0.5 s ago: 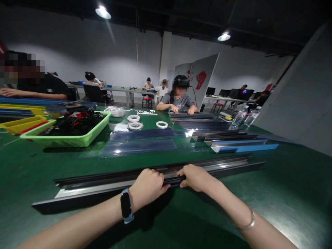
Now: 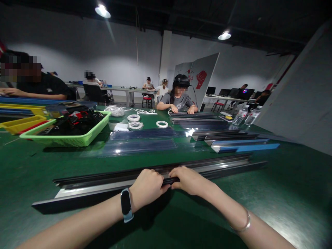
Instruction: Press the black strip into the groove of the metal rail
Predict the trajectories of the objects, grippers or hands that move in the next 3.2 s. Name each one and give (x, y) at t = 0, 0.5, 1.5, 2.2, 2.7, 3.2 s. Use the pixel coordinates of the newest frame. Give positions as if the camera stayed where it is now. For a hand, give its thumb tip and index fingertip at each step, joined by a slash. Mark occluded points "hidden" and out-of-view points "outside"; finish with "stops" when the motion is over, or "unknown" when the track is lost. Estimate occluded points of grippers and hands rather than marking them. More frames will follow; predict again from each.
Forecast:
black metal rail with strip: (169, 175) (173, 174) (178, 173) (190, 172) (196, 171) (201, 170)

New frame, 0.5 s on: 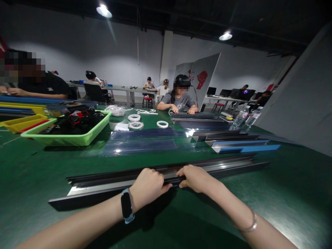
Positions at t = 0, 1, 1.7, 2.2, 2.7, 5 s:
black metal rail with strip: (174, 174) (178, 174) (191, 172) (196, 172) (201, 171) (211, 168)

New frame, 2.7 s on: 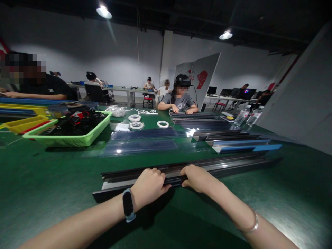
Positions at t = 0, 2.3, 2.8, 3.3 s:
black metal rail with strip: (202, 171) (212, 168) (212, 169) (216, 169)

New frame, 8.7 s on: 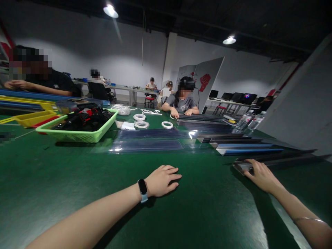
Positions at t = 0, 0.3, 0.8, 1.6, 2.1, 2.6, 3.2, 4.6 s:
blue metal rail: (249, 149) (249, 149) (247, 148) (244, 153) (243, 155) (230, 161) (183, 195) (185, 193)
left hand: (179, 184)/(183, 177) (179, 184)/(183, 176) (179, 184)/(183, 176) (178, 182)/(182, 174) (167, 164)/(165, 157) (166, 163)/(165, 157) (148, 150)/(148, 149) (139, 151)/(139, 144)
right hand: (244, 171)/(246, 160) (243, 163)/(246, 150) (219, 154)/(225, 150) (216, 165)/(221, 160) (217, 168)/(220, 163) (199, 182)/(199, 167) outside/(135, 241) (168, 205)/(174, 174)

